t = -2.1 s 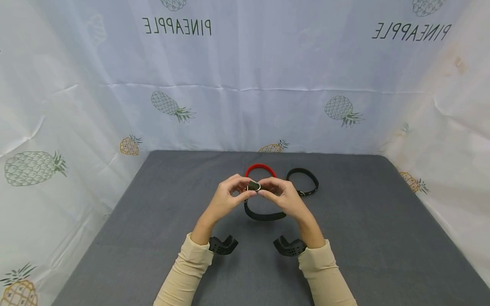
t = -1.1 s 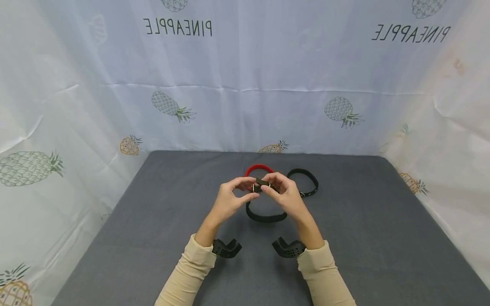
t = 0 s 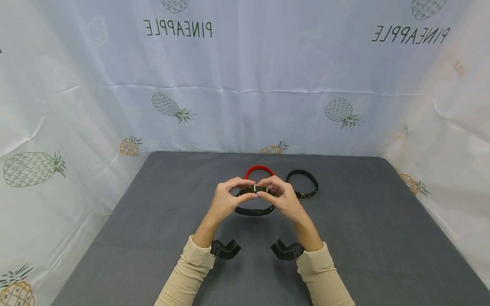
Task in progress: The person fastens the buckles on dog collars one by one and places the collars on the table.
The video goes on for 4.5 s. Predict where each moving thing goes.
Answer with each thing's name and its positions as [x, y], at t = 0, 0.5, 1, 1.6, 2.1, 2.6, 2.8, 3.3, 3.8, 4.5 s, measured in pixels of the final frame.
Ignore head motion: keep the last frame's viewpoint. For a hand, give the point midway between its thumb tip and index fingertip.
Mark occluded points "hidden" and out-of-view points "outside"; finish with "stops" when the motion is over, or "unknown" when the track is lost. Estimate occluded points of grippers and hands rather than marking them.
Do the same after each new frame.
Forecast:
left hand: [256, 192] [256, 189] [255, 188] [256, 189] [252, 186] [245, 181] [239, 176] [238, 175] [243, 178] [256, 188]

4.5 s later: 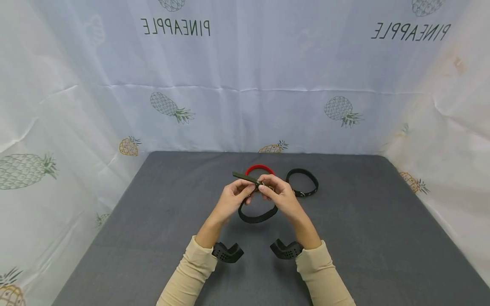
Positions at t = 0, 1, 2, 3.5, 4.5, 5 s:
right hand: [258, 186] [256, 185] [257, 189] [272, 180] [267, 181] [266, 185]

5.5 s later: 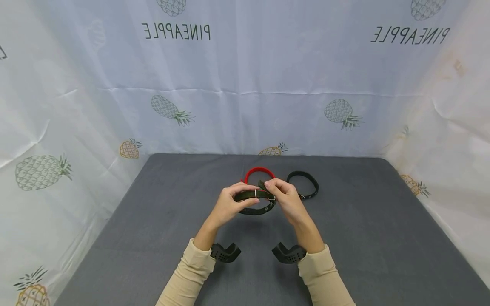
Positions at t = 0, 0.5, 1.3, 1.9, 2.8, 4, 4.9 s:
left hand: [259, 198] [259, 198] [257, 197] [257, 198] [255, 198] [254, 197] [242, 190]
right hand: [266, 188] [268, 191] [267, 196] [266, 198] [263, 199] [262, 197] [263, 193]

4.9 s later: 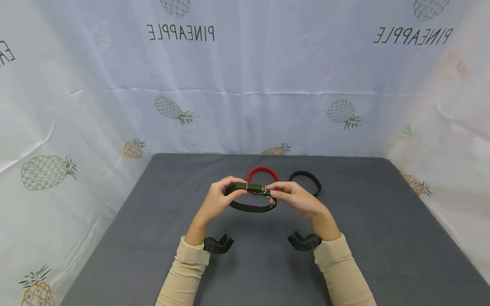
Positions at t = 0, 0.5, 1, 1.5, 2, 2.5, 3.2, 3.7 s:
dark green dog collar: [251, 197] [243, 186] [233, 173] [229, 172] [226, 174] [229, 175] [225, 178] [223, 179]
left hand: [246, 190] [231, 182] [209, 178] stops
right hand: [266, 193] [254, 183] [243, 174] [234, 175] [230, 179] [227, 182] [218, 186] [216, 190]

